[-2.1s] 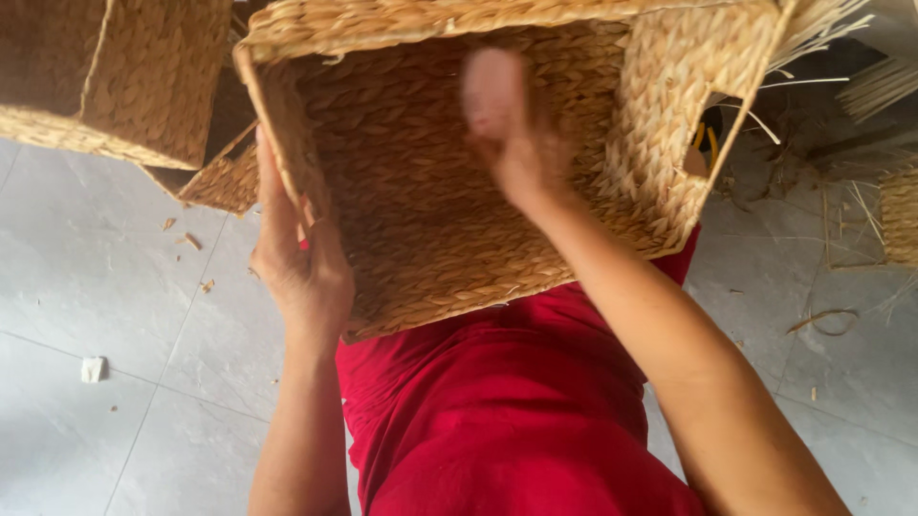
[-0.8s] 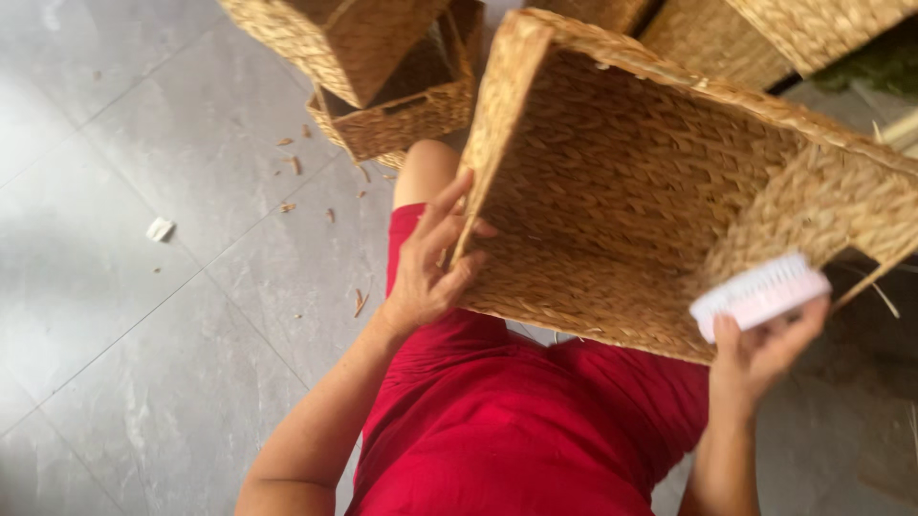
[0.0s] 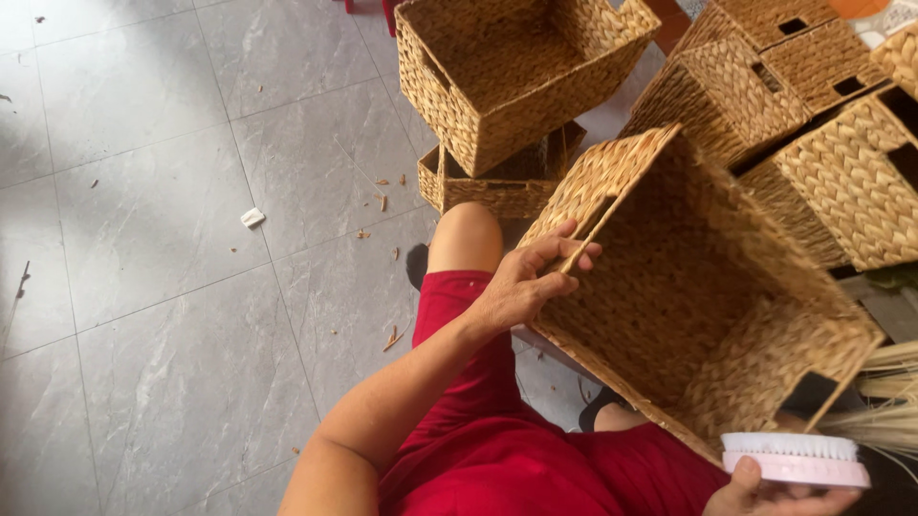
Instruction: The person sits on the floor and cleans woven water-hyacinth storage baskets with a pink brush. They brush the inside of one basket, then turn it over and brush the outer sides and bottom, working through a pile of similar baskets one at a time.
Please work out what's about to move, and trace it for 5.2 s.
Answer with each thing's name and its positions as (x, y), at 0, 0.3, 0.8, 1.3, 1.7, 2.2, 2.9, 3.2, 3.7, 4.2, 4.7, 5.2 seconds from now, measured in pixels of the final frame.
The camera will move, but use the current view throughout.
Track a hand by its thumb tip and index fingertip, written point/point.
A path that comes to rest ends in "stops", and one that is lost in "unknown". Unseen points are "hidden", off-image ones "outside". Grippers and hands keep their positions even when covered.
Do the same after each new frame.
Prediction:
rectangular woven basket: (696, 294) (654, 281) (655, 336) (627, 340) (637, 335) (641, 333) (669, 293) (674, 292) (675, 294) (673, 295) (671, 291) (666, 291)
pink oval scrub brush: (793, 462) (755, 417) (906, 353) (775, 290) outside (841, 501) outside (560, 255) (815, 389) (587, 247) (718, 331) (678, 341)
left hand: (571, 284)/(587, 267) (551, 260)/(564, 248) (541, 203)/(564, 205) (556, 218)/(550, 243) (542, 211)/(552, 233) (506, 241)/(536, 248) (573, 204)/(579, 174) (565, 198)/(578, 181) (568, 194)/(584, 182) stops
right hand: (748, 463)/(859, 480) (713, 408)/(817, 431) (841, 369)/outside (748, 290)/(831, 276) (911, 408)/outside (830, 511)/outside (896, 365)/outside (544, 276)/(599, 251) (769, 390)/(853, 411) (563, 268)/(627, 248) (671, 337)/(753, 352) (644, 347)/(717, 353)

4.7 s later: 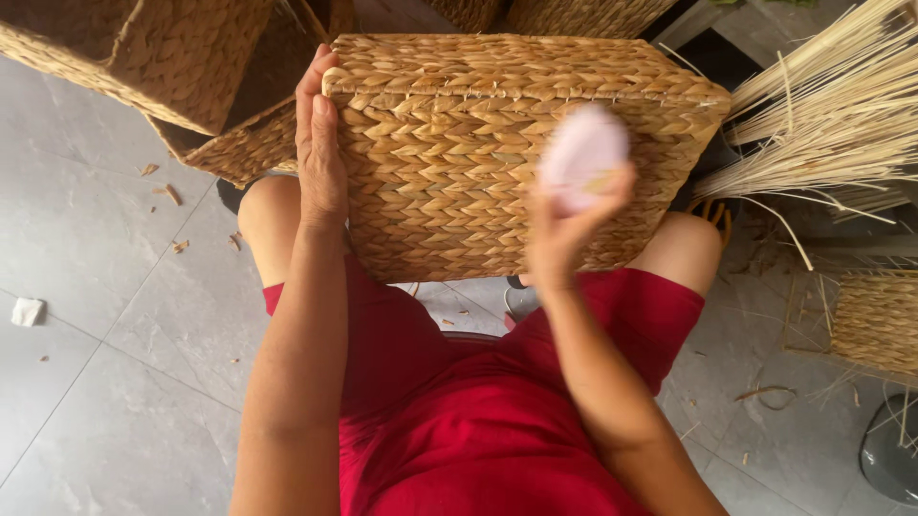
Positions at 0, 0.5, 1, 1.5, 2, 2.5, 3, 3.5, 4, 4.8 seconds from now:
rectangular woven basket: (514, 151) (508, 154) (508, 156) (503, 162) (494, 167) (497, 162) (500, 157) (506, 158) stops
pink oval scrub brush: (584, 158) (550, 192) (432, 233) (636, 235) (489, 243) (522, 230) (678, 164) (476, 133) (539, 117) (614, 156)
left hand: (318, 91)/(332, 44) (317, 92)/(328, 46) (311, 89)/(325, 43) (312, 98)/(320, 51) (302, 91)/(312, 46) (309, 90)/(318, 42) (318, 85)/(325, 41) (308, 74)/(325, 26) (315, 64)/(333, 20) (323, 72)/(336, 20)
right hand: (542, 188)/(625, 166) (521, 214)/(592, 187) (423, 261)/(464, 213) (597, 247)/(680, 231) (474, 270)/(528, 227) (492, 252)/(559, 220) (637, 181)/(719, 165) (454, 162)/(523, 103) (498, 141)/(588, 110) (572, 175)/(659, 164)

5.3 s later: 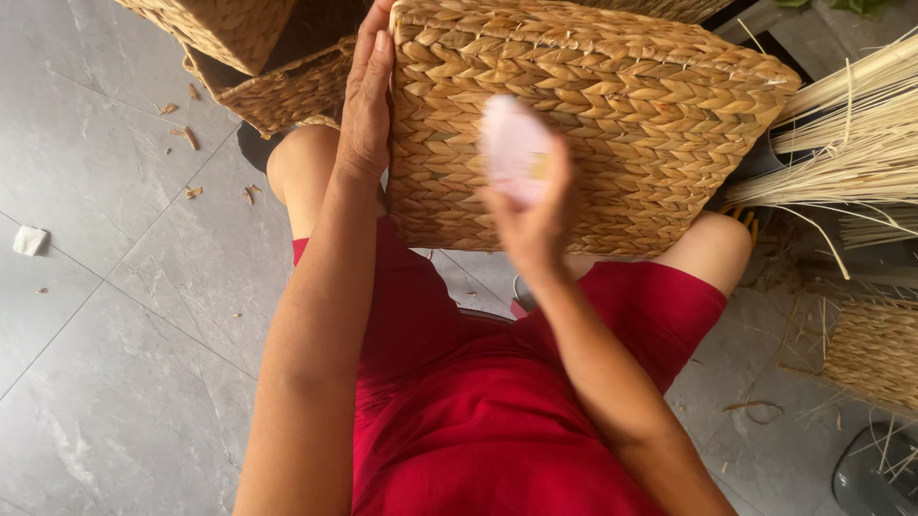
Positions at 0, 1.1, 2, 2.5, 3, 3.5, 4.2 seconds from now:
rectangular woven basket: (569, 126) (570, 131) (551, 137) (546, 130) (548, 130) (547, 132) (561, 133)
pink oval scrub brush: (516, 151) (648, 232) (643, 222) (676, 184) (546, 142) (701, 118) (732, 139)
left hand: (385, 7)/outside (407, 24)/outside (389, 45)/outside (386, 37)/outside (376, 33)/outside (374, 21)/outside (382, 12)/outside
right hand: (484, 186)/(557, 137) (599, 243)/(681, 228) (599, 227)/(678, 225) (637, 200)/(722, 189) (514, 178)/(594, 133) (647, 128)/(751, 124) (685, 144)/(786, 140)

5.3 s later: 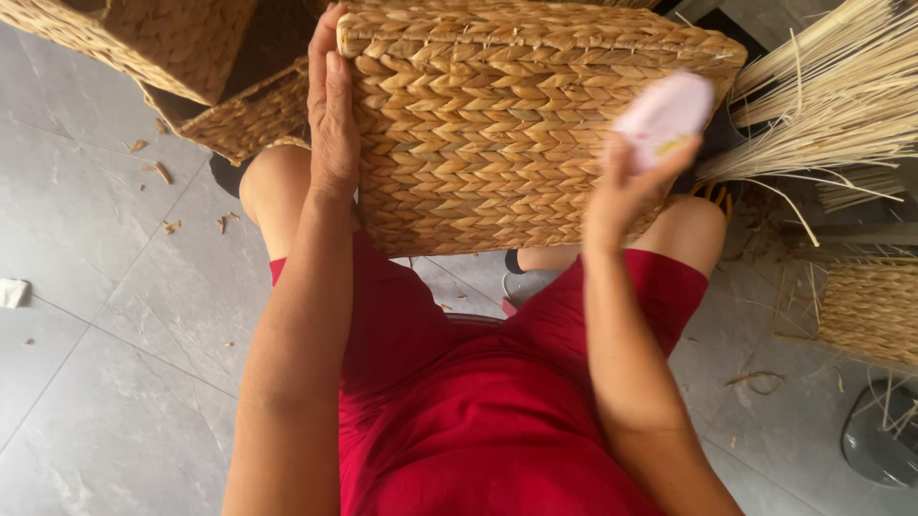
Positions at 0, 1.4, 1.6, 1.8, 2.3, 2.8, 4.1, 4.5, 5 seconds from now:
rectangular woven basket: (524, 126) (523, 131) (523, 128) (525, 129) (524, 128) (528, 137) (502, 138) (495, 140) (494, 140)
pink oval scrub brush: (663, 122) (417, 161) (540, 159) (659, 170) (387, 206) (567, 215) (638, 218) (645, 223) (595, 219)
left hand: (330, 29)/outside (323, 35)/outside (328, 37)/outside (331, 37)/outside (322, 32)/outside (330, 52)/(343, 22) (342, 62)/outside (335, 60)/outside (334, 64)/outside
right hand: (625, 124)/(716, 118) (396, 203)/(452, 131) (508, 190)/(582, 146) (607, 183)/(694, 166) (383, 242)/(428, 175) (533, 240)/(600, 210) (593, 225)/(667, 220) (601, 229)/(671, 228) (562, 237)/(631, 219)

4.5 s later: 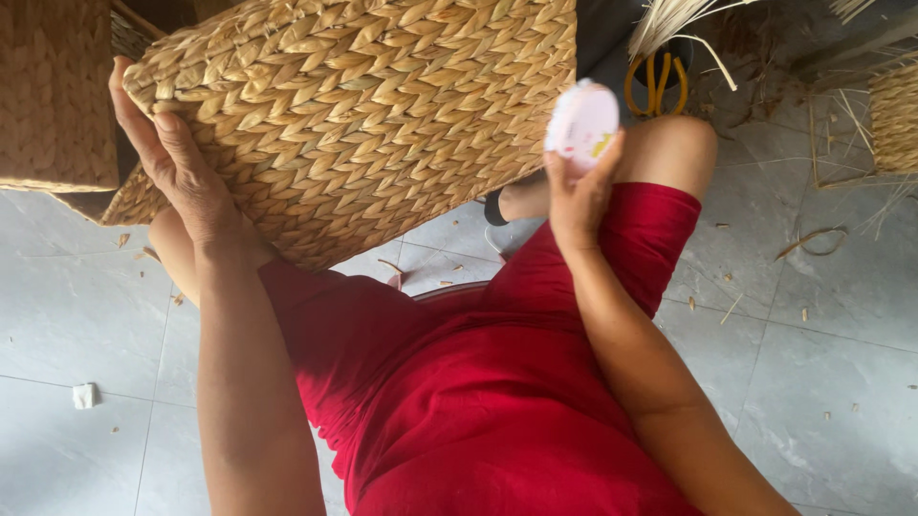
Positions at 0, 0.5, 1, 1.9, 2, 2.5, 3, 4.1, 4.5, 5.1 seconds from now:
rectangular woven basket: (370, 107) (368, 108) (365, 108) (372, 107) (370, 106) (369, 106) (374, 96) (373, 85) (376, 87) (379, 92)
pink oval scrub brush: (582, 126) (528, 143) (491, 160) (587, 103) (588, 97) (565, 50) (479, 43) (302, 87) (460, 77) (404, 201)
left hand: (148, 100)/(105, 48) (148, 105)/(105, 53) (143, 105)/(103, 49) (143, 98)/(103, 44) (142, 98)/(102, 43) (141, 93)/(105, 41) (147, 87)/(108, 36) (135, 81)/(93, 20) (156, 86)/(116, 36) (168, 93)/(132, 52)
right hand: (539, 151)/(613, 120) (501, 175)/(566, 128) (471, 191)/(529, 132) (541, 125)/(622, 83) (543, 119)/(626, 80) (516, 87)/(598, 27) (461, 83)/outside (286, 136)/(330, 31) (423, 122)/(484, 45) (411, 234)/(419, 171)

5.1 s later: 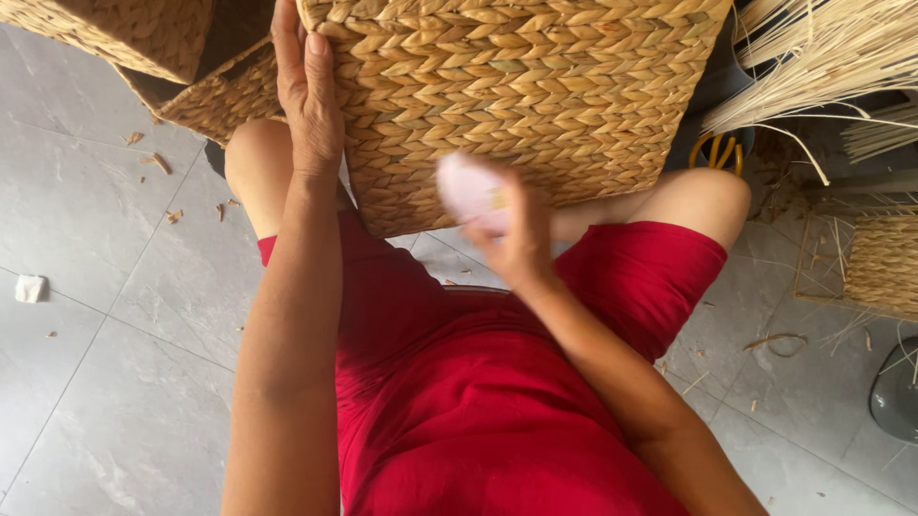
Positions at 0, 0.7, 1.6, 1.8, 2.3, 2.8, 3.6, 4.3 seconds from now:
rectangular woven basket: (505, 83) (521, 103) (525, 160) (520, 180) (515, 175) stops
pink oval scrub brush: (475, 193) (727, 123) (740, 148) (751, 169) (775, 153) (373, 194) (382, 155) (578, 127)
left hand: (315, 13)/outside (263, 55)/(272, 3) (306, 35)/(343, 53) (281, 61)/(321, 74) (288, 97)/(313, 102) (291, 72)/(323, 104) (289, 65)/(321, 90) (296, 64)/(320, 101)
right hand: (466, 227)/(503, 169) (744, 136)/(746, 100) (750, 174)/(720, 132) (761, 197)/(734, 153) (747, 172)/(795, 147) (390, 222)/(415, 144) (382, 193)/(439, 106) (544, 160)/(633, 106)

